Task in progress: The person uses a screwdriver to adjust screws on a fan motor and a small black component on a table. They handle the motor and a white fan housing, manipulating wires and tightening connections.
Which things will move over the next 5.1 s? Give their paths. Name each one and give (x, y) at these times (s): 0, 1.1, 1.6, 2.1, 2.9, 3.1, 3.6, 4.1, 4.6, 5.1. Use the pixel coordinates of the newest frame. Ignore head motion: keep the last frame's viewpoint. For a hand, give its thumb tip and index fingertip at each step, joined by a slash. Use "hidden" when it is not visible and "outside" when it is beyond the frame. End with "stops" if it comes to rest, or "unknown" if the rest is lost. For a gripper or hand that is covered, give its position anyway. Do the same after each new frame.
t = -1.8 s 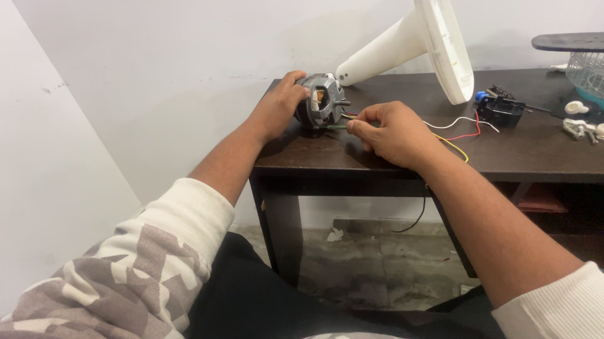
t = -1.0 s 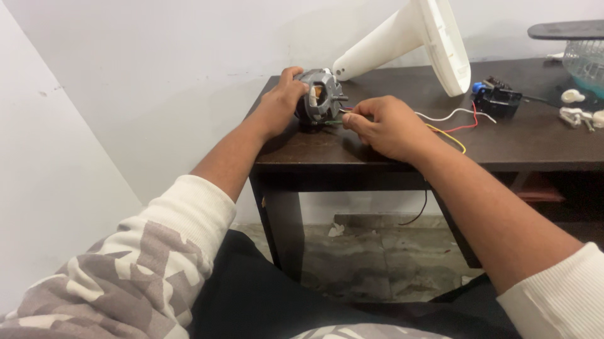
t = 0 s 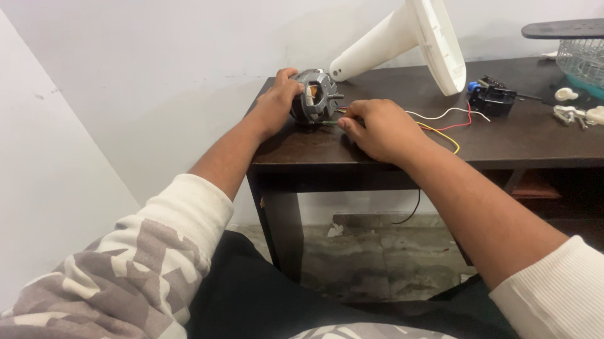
green-handled screwdriver: (340, 122) (344, 120) (336, 122) (344, 122) (384, 86) (345, 118) (344, 119) (343, 120) (344, 121) (335, 126)
left hand: (296, 86)/(292, 72) (299, 87)/(288, 72) (299, 86)/(290, 72) (300, 85)/(291, 72) (301, 85)/(285, 74) (301, 85)/(286, 74) (301, 85)/(292, 81) (301, 84)/(295, 84) (299, 84)/(294, 86) (305, 87)/(279, 76)
right hand: (341, 123)/(352, 123) (343, 118)/(348, 116) (336, 116)/(345, 122) (334, 131)/(334, 119) (395, 80)/(390, 82) (355, 109)/(352, 115) (351, 117)/(344, 117) (346, 111)/(345, 123) (339, 122)/(343, 118) (337, 126)/(347, 126)

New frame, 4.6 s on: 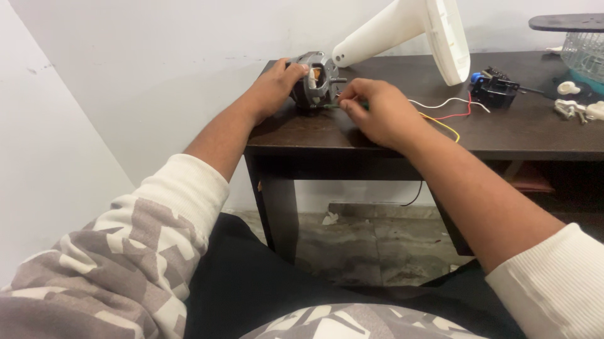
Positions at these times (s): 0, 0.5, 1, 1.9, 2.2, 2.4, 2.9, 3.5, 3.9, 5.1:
green-handled screwdriver: (347, 105) (338, 110) (354, 98) (354, 100) (356, 101) (354, 101) (354, 102) (357, 101) (344, 104) (359, 95)
left hand: (303, 66)/(297, 68) (309, 69)/(282, 57) (311, 67)/(291, 53) (312, 65)/(292, 55) (312, 65)/(292, 56) (313, 66)/(293, 56) (312, 66)/(292, 57) (311, 65)/(293, 57) (313, 68)/(290, 61) (305, 62)/(294, 67)
right hand: (342, 106)/(346, 102) (340, 111)/(350, 111) (353, 107)/(348, 100) (344, 100)/(353, 95) (346, 105)/(352, 96) (345, 97)/(353, 95) (341, 104)/(348, 97) (344, 108)/(353, 100) (346, 98)/(359, 103) (343, 99)/(349, 98)

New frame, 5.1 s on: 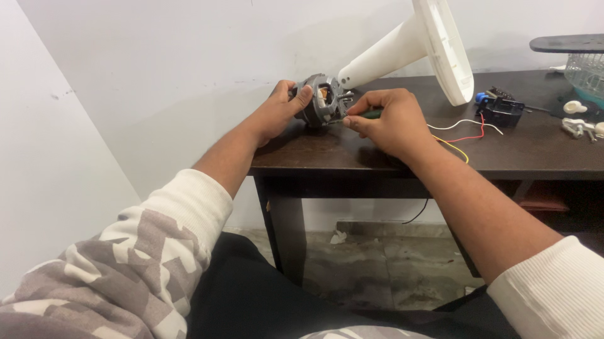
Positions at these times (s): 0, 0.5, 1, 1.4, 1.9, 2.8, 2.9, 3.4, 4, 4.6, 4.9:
left hand: (309, 86)/(299, 89) (309, 88)/(306, 94) (312, 85)/(309, 93) (312, 86)/(310, 95) stops
right hand: (345, 120)/(352, 119) (345, 121)/(356, 122) (352, 112)/(353, 112) (365, 104)/(367, 108) (367, 103)/(369, 109) (360, 101)/(374, 120) (361, 101)/(373, 123) (355, 119)/(367, 125) (364, 110)/(369, 110) (360, 116)/(368, 116) (362, 105)/(370, 126)

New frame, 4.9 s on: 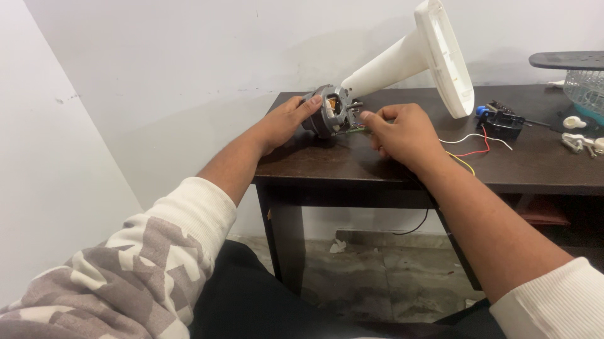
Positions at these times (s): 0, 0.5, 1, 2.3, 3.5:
right hand: (364, 115)/(371, 136) (357, 124)/(366, 134) (358, 125)/(367, 131) (361, 130)/(366, 127) (361, 119)/(367, 132)

